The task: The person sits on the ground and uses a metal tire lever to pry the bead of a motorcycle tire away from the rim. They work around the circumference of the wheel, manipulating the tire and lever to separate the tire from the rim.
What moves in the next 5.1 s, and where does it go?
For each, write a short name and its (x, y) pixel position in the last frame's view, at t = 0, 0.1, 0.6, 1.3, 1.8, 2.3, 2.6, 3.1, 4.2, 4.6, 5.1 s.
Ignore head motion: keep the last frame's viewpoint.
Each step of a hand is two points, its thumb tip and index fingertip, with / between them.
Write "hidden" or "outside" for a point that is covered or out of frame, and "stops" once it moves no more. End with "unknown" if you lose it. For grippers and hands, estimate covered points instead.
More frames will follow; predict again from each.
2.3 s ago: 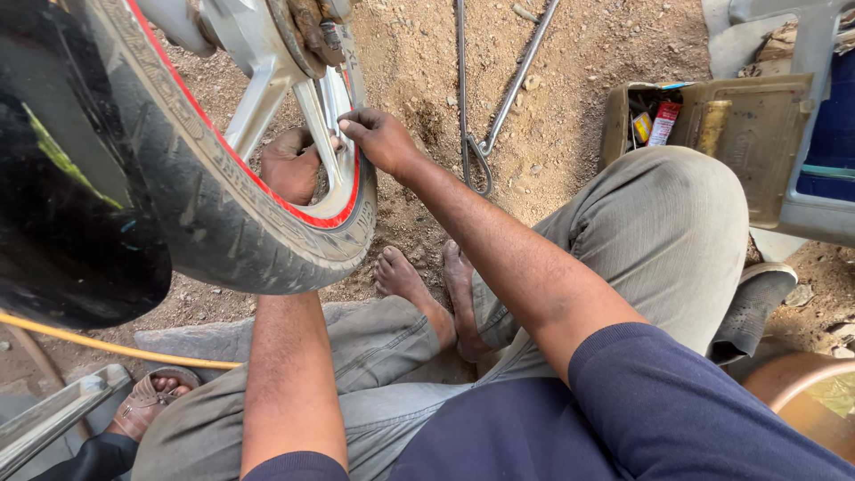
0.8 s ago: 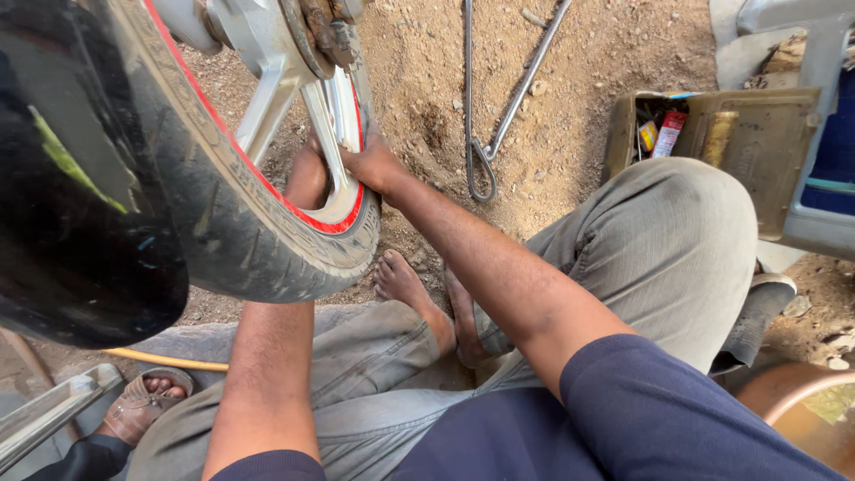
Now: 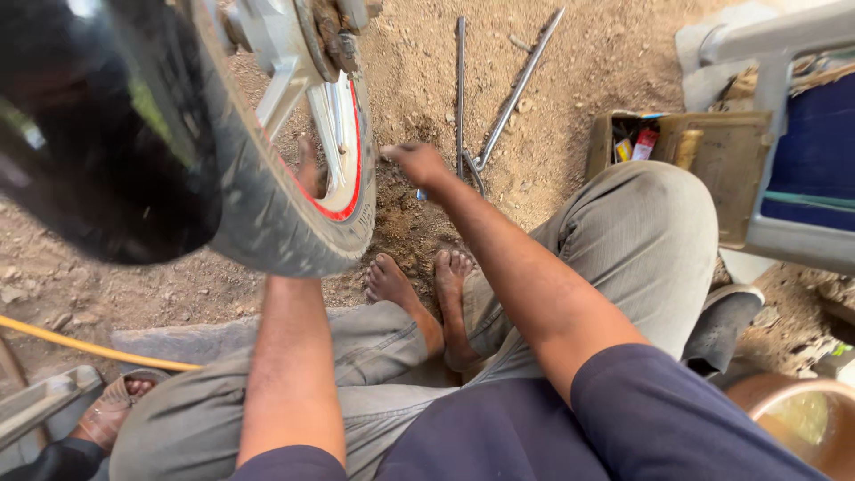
motorcycle front wheel with red-striped rim: (287, 100) (289, 96) (289, 96) (291, 75) (284, 88) (256, 78) (268, 80) (279, 83) (259, 94) (275, 94) (279, 92)
straight steel tire lever: (520, 88) (520, 88) (525, 86) (524, 91) (528, 79) (503, 125) (476, 131) (470, 140) (602, 37) (583, 80) (594, 50)
left hand: (288, 121)/(313, 121) (265, 116)/(295, 113) (197, 218)/(145, 181) (327, 193)/(193, 199) (357, 219)/(242, 223) (361, 212)/(321, 209) (362, 205)/(319, 206) (369, 205)/(329, 206) (358, 201)/(316, 200) (361, 201)/(319, 207) (364, 200)/(319, 201)
right hand: (386, 149)/(396, 149) (426, 146)/(430, 147) (488, 154)/(495, 154) (493, 118)/(494, 127) (576, 16)/(562, 42) (570, 73)/(547, 91) (548, 81)/(526, 98) (534, 76)/(518, 93) (608, 29)/(595, 50) (622, 34)/(607, 56) (638, 4)/(619, 32)

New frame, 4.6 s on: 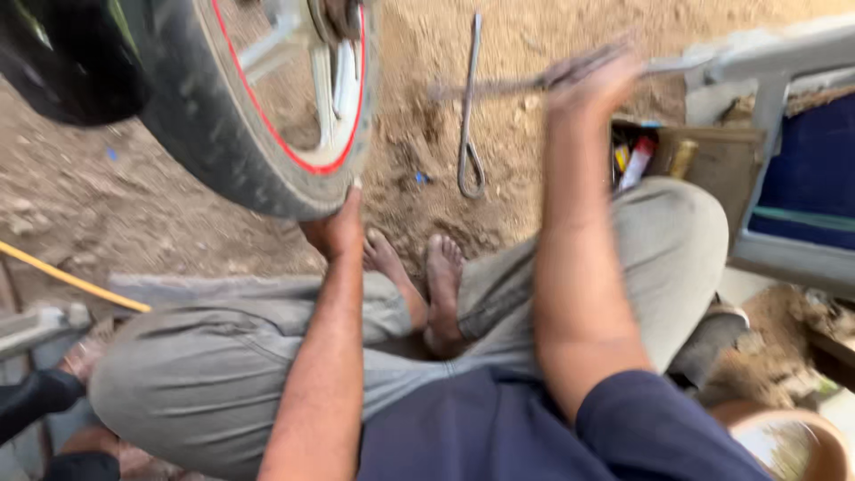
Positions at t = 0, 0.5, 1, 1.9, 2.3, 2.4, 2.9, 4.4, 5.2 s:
motorcycle front wheel with red-striped rim: (274, 67) (277, 66) (294, 57) outside outside outside outside outside outside
straight steel tire lever: (574, 79) (584, 51) (503, 89) (517, 149) (511, 154) stops
left hand: (352, 180)/(310, 183) (356, 178)/(310, 177) (374, 181)/(314, 179) (350, 116)/(352, 129) (366, 65)/(354, 111) (374, 61)/(364, 116) (380, 57)/(363, 118) outside outside
right hand: (613, 33)/(597, 53) (629, 4)/(610, 30) (514, 33)/(515, 60) (534, 79)/(521, 87) (526, 77)/(517, 76) (521, 68)/(511, 73) (485, 61)/(466, 79) (488, 121)/(494, 105) (517, 104)/(585, 58)

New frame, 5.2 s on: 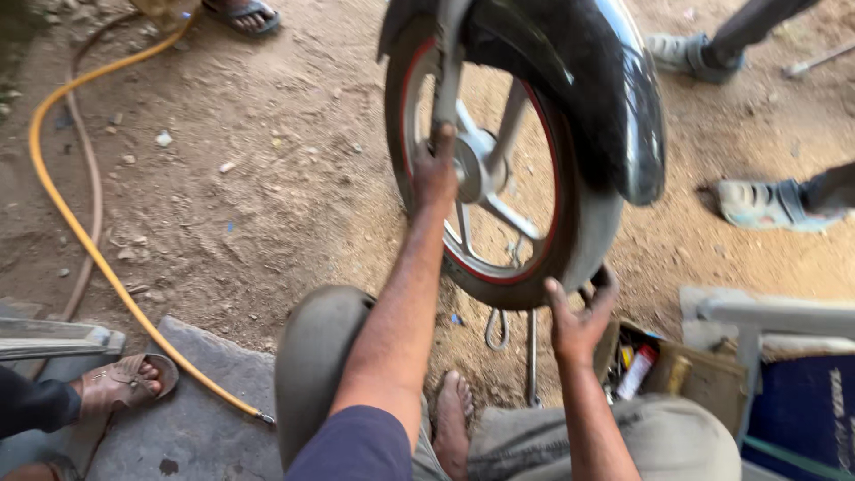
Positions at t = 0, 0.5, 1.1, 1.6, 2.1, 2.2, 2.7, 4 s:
motorcycle front wheel with red-striped rim: (481, 163) (465, 161) (482, 156) (478, 160) (481, 161) (481, 162) (436, 209) (372, 187)
left hand: (448, 131)/(420, 135) (424, 129)/(421, 138) (564, 187)/(545, 187) (595, 199)/(607, 182) (594, 199)/(597, 187) (593, 196)/(590, 189) (455, 242)/(445, 196) (292, 193)/(224, 159)
right hand: (538, 287)/(591, 268) (540, 251)/(600, 214) (562, 255)/(629, 221) (575, 227)/(621, 189) (576, 229)/(608, 187) (571, 227)/(615, 183) (439, 278)/(464, 227) (504, 241)/(504, 247)

